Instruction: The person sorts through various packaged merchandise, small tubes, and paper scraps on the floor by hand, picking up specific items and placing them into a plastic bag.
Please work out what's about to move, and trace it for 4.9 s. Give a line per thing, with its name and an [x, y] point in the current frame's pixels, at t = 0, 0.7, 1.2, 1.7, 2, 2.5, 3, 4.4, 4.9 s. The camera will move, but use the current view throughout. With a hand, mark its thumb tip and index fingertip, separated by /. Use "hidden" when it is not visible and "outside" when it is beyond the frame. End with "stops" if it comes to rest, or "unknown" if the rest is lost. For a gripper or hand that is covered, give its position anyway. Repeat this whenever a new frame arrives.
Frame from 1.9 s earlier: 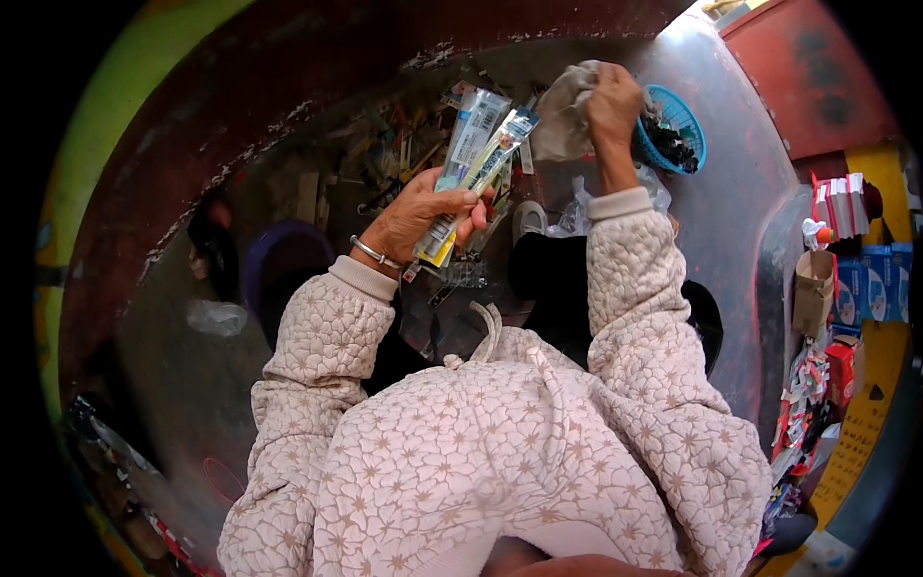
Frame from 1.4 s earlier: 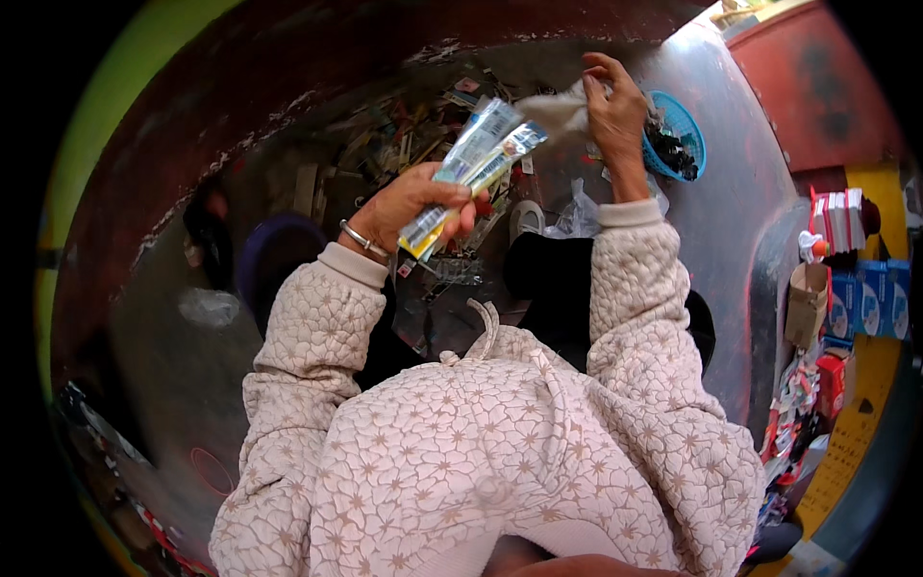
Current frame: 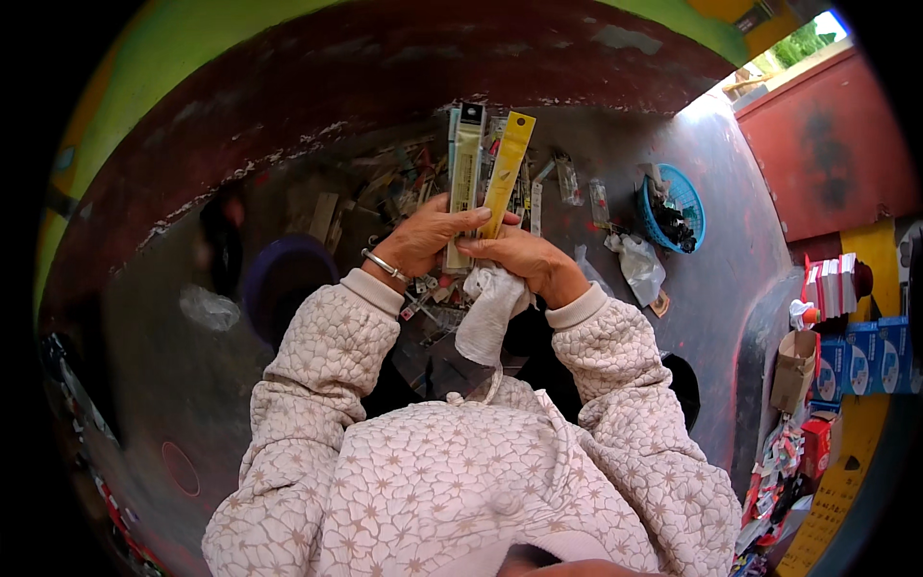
bundle of slim pen refill packets: [482, 176] [484, 205] [490, 216] [485, 208] [486, 205] [491, 205] [494, 208] [497, 215] [491, 278]
off-white wiping cloth: [489, 310] [517, 193] [585, 180] [585, 207] [522, 280] [528, 254] [526, 253] [525, 264] [485, 205]
left hand: [486, 205]/[498, 201] [503, 233]/[504, 229] [505, 236]/[504, 230] [500, 234]/[499, 227] [499, 225]/[500, 211] [506, 235]/[504, 227] [506, 233]/[506, 231] [502, 230]/[509, 232] [512, 263]/[517, 260]
right hand: [460, 238]/[449, 242] [500, 174]/[508, 169] [608, 141]/[614, 137] [620, 146]/[616, 153] [507, 189]/[502, 198] [500, 181]/[512, 186] [514, 185]/[506, 193] [506, 183]/[503, 184] [482, 177]/[488, 169]

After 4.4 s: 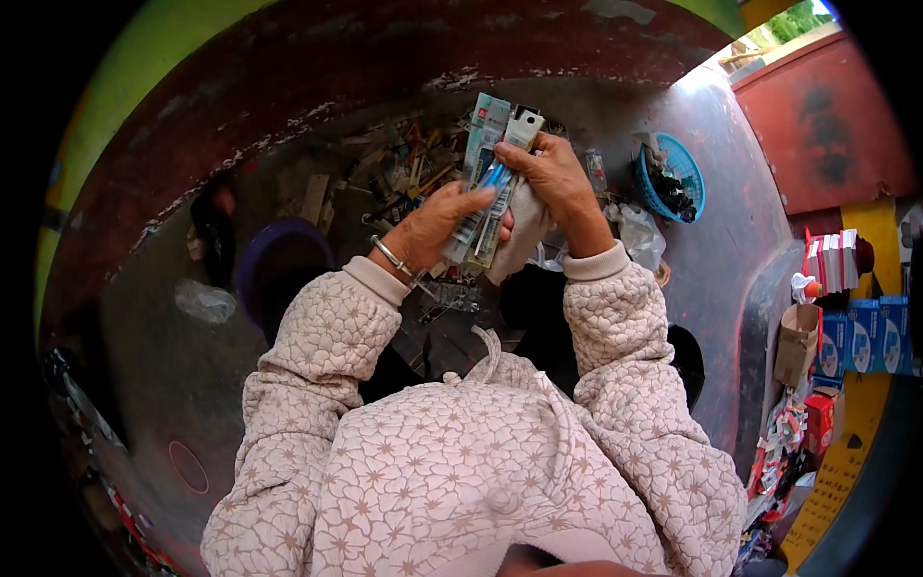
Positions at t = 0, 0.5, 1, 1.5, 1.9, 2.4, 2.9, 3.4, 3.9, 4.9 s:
bundle of slim pen refill packets: [490, 180] [486, 246] [487, 195] [490, 167] [482, 174] [483, 176] [485, 177] [491, 214] [491, 199] [482, 169]
off-white wiping cloth: [522, 231] [477, 169] [541, 163] [543, 211] [520, 228] [534, 207] [524, 211] [491, 157] [538, 136] [556, 181]
left hand: [496, 194]/[503, 197] [508, 229]/[513, 226] [496, 214]/[498, 214] [497, 195]/[497, 193] [503, 201]/[504, 199] [494, 189]/[499, 189] [501, 203]/[501, 196] [506, 232]/[509, 219] [496, 233]/[503, 216] [487, 195]/[511, 175]
right hand: [499, 147]/[496, 149] [472, 141]/[479, 132] [553, 113]/[554, 114] [522, 127]/[540, 140] [508, 146]/[511, 148] [526, 135]/[522, 132] [514, 138]/[518, 132] [491, 139]/[492, 117] [528, 122]/[532, 98] [562, 119]/[551, 126]

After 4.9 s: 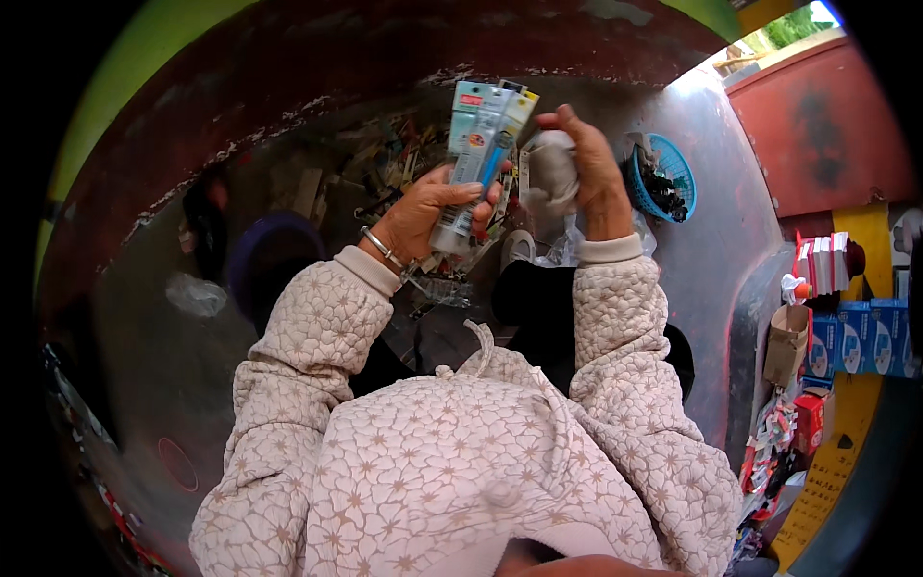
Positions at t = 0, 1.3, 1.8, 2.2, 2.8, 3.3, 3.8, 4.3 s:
bundle of slim pen refill packets: [477, 162] [477, 199] [484, 183] [479, 186] [453, 158] [459, 160] [430, 166] [471, 198]
off-white wiping cloth: [549, 176] [482, 162] [547, 235] [538, 222] [495, 261] [493, 279] [535, 235] [556, 173]
left hand: [482, 187]/[506, 169] [491, 214]/[496, 213] [479, 202]/[489, 203] [439, 143]/[494, 193] [483, 204]/[484, 141] [483, 178]/[493, 165] [452, 155]/[459, 159] [493, 215]/[494, 214]
right hand: [557, 115]/[546, 122] [476, 138]/[486, 138] [532, 151]/[506, 114] [526, 158]/[516, 142] [451, 224]/[446, 222] [441, 215]/[435, 231] [503, 165]/[505, 179] [562, 108]/[566, 119]

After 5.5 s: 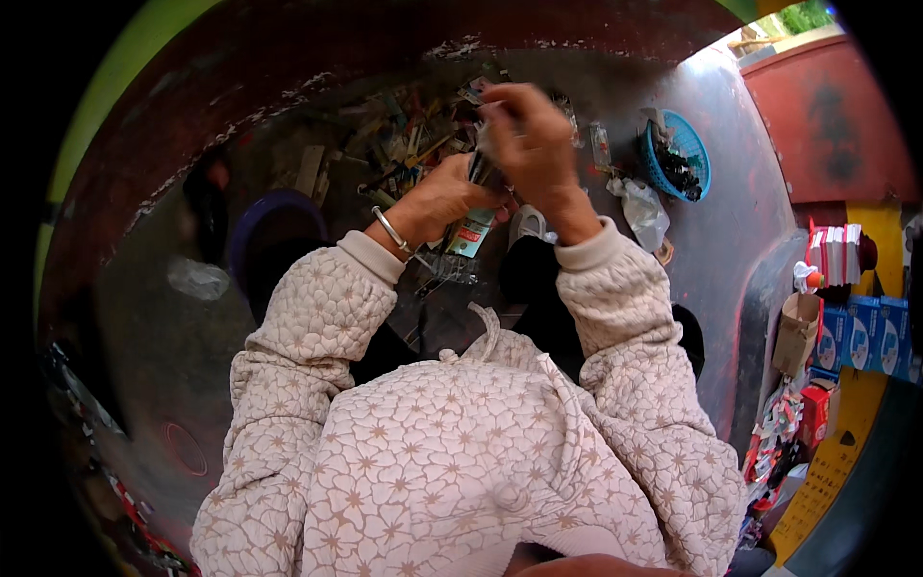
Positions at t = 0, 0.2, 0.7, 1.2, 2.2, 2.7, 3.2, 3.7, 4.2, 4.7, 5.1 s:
bundle of slim pen refill packets: [476, 209] [485, 184] [491, 173] [484, 162] [500, 185] [494, 144] [490, 159] [487, 160] [486, 198] [426, 126] [436, 141]
off-white wiping cloth: [493, 141] [519, 128] [527, 134] [538, 193] [552, 111] [538, 211] [537, 194] [547, 188] [570, 144] [586, 115] [493, 137]
left hand: [510, 194]/[511, 179] [510, 206]/[512, 190] [507, 191]/[512, 185] [506, 175]/[506, 167] [509, 203]/[518, 199] [502, 183]/[504, 169] [505, 172]/[506, 172] [501, 165]/[501, 168] [505, 203]/[502, 202] [438, 129]/[451, 117] [431, 156]/[455, 146]
right hand: [507, 96]/[511, 89] [522, 82]/[527, 72] [537, 75]/[543, 73] [516, 102]/[533, 110] [551, 77]/[560, 69] [525, 103]/[542, 124] [525, 111]/[531, 124] [539, 112]/[536, 107] [518, 90]/[521, 84] [594, 69]/[583, 76] [488, 95]/[500, 92]

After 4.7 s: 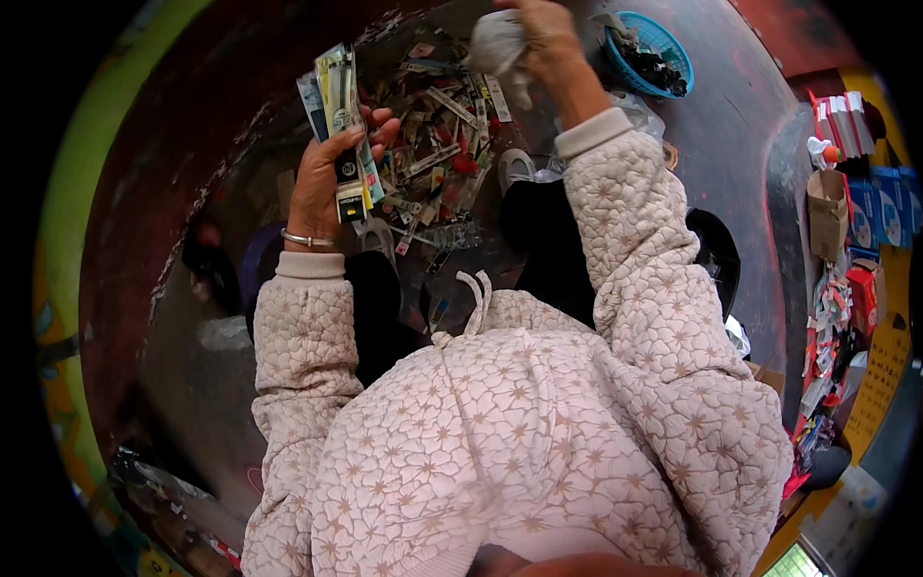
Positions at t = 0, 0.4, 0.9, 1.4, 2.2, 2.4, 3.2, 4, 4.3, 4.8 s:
bundle of slim pen refill packets: [342, 130] [364, 136] [409, 143] [423, 150] [446, 124] [450, 118] [404, 67] [527, 151] [533, 162] [574, 162]
off-white wiping cloth: [499, 46] [418, 112] [419, 152] stops
clear plastic bag: [570, 157] [570, 157] [570, 157] [580, 163] [570, 89] [570, 89] [570, 89] [570, 89] [645, 112] [672, 82]
left hand: [352, 128]/[363, 109] [365, 152]/[387, 131] [405, 152]/[423, 152] [435, 167]/[438, 164] [448, 121]/[470, 124] [439, 105]/[485, 112] [411, 86]/[445, 92] [414, 166]/[424, 170] [421, 168]/[430, 172] [452, 159]/[458, 160]
right hand: outside/[490, 7] [415, 63]/[428, 55] [432, 122]/[432, 123] [552, 152]/[566, 148] [513, 98]/[472, 119] [447, 65]/[414, 100] [381, 59]/[375, 64] [519, 148]/[522, 151] [535, 177]/[541, 175] [583, 181]/[584, 168]

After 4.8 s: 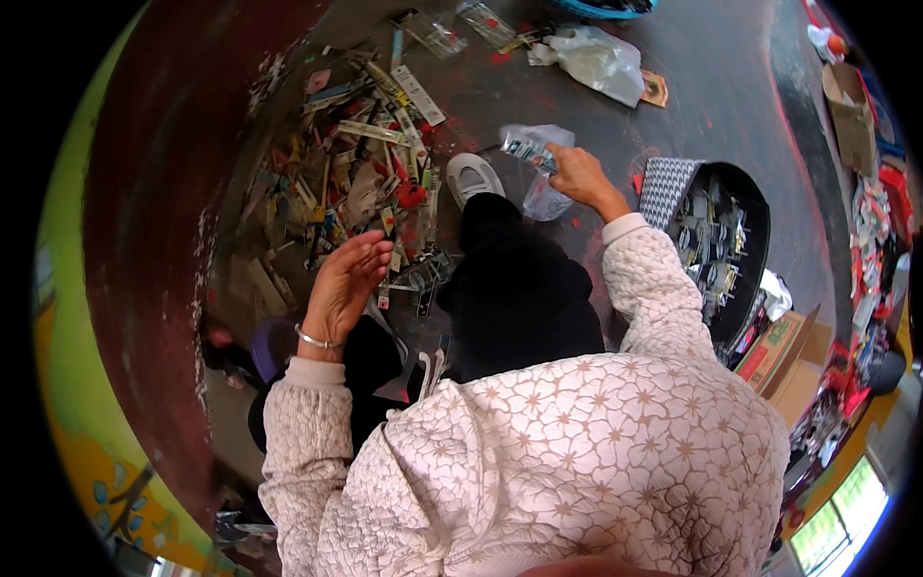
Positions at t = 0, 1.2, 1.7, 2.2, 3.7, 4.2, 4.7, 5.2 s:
bundle of slim pen refill packets: [534, 153] [270, 207] [288, 263] [249, 280] [302, 247] [311, 243] [302, 241] [304, 284]
clear plastic bag: [544, 173] [220, 385] [223, 388] [256, 388] [223, 402] [240, 416] [214, 465] [215, 433]
left hand: [366, 244]/[377, 233] [207, 258]/[214, 246] [214, 267]/[220, 249] [222, 269]/[224, 268] [196, 291]/[217, 276] [234, 294]/[252, 272] [219, 308]/[227, 282] [209, 283]/[223, 273]
right hand: [550, 174]/[548, 156] [308, 238]/[291, 209] [321, 279]/[300, 246] [223, 301]/[228, 279] [324, 265]/[307, 242] [325, 269]/[306, 222] [333, 254]/[325, 220] [313, 250]/[320, 223]

